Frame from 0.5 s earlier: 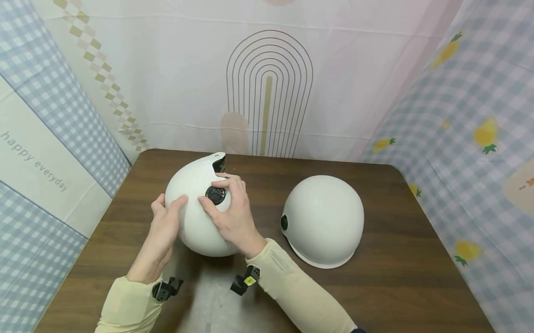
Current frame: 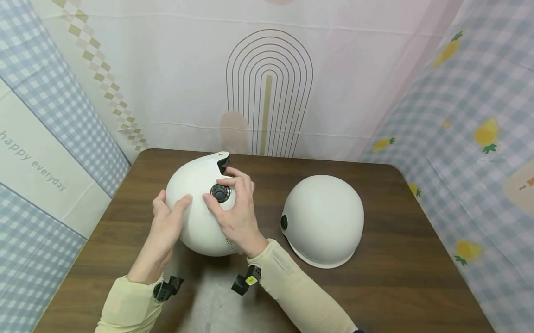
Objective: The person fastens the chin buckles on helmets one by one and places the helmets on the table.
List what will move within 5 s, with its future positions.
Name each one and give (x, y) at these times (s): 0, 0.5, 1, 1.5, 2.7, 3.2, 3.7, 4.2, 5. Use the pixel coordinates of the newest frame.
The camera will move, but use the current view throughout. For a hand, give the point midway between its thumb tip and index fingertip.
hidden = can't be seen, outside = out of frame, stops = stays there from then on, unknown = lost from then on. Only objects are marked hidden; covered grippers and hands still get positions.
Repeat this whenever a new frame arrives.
white helmet: (207, 204) (209, 204) (211, 204) (213, 206) (222, 206) (221, 206) (220, 206) (218, 207) (219, 211)
left hand: (176, 191) (179, 192) (183, 193) (184, 192) (183, 189) (183, 189) (182, 189) (185, 191) (187, 191)
right hand: (212, 189) (214, 186) (219, 185) (223, 183) (247, 180) (246, 181) (247, 182) (255, 184) (258, 190)

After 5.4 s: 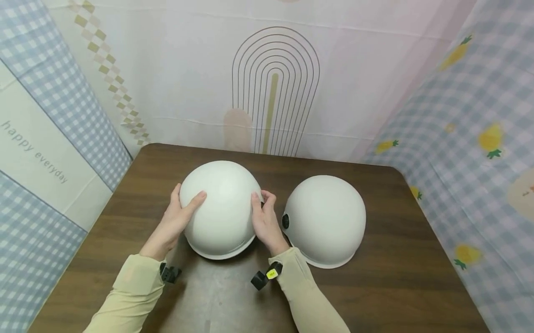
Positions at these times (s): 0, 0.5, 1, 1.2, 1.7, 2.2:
right hand: (259, 191) (259, 195) (257, 196) (252, 195) stops

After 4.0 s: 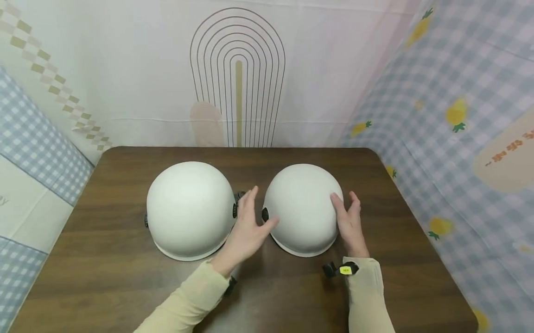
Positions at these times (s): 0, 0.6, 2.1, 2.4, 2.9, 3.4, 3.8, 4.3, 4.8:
white helmet: (303, 210) (306, 210) (306, 209) (306, 208) (307, 208) (310, 207) (313, 207) (316, 206) (317, 205)
left hand: (269, 200) (283, 193) (289, 191) stops
right hand: (347, 193) (344, 194) (337, 189) (338, 186) (342, 184) (343, 181) (346, 180) (347, 176) (347, 175)

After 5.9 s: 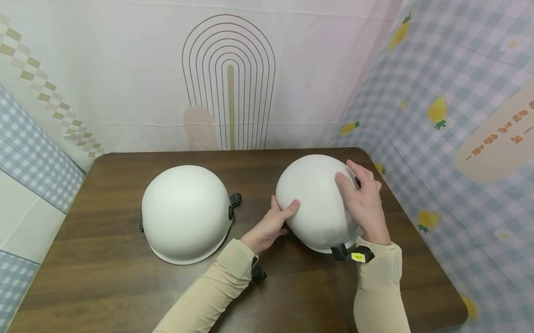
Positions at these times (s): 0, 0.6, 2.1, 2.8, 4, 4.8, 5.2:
white helmet: (319, 203) (321, 201) (312, 200) (306, 204) (305, 205) (305, 210) (305, 211)
left hand: (286, 197) (286, 205) (282, 195) (285, 186) (275, 192) (270, 206) (270, 205)
right hand: (344, 166) (338, 166) (324, 175) (336, 178) (333, 186) (339, 183) (343, 186)

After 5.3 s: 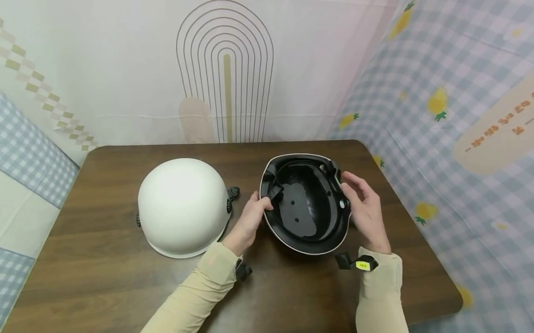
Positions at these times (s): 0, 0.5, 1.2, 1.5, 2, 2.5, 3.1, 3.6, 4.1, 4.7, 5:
left hand: (267, 197) (277, 182) (273, 193) (273, 191) (275, 181) (271, 166) (277, 178) (275, 170) (278, 176) (282, 175) (287, 178)
right hand: (347, 178) (381, 195) (365, 214) (362, 215) (361, 214) (372, 196) (392, 177) (385, 166) (351, 174) (309, 185) (302, 185)

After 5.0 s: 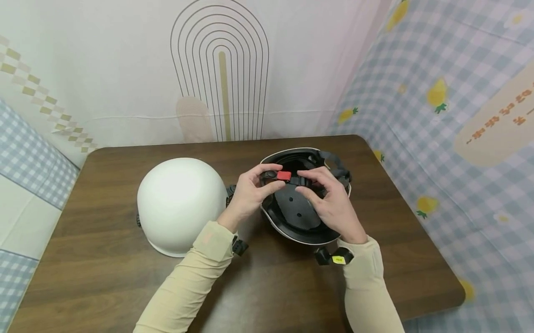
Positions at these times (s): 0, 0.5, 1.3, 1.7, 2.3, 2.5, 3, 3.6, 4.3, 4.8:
left hand: (284, 175) (289, 180) (290, 187) (290, 180) (282, 176) (277, 175) (268, 176) (264, 177) stops
right hand: (300, 181) (299, 182) (291, 186) (294, 179) (302, 177) (303, 178) (303, 188) (303, 189) (278, 206) (268, 213)

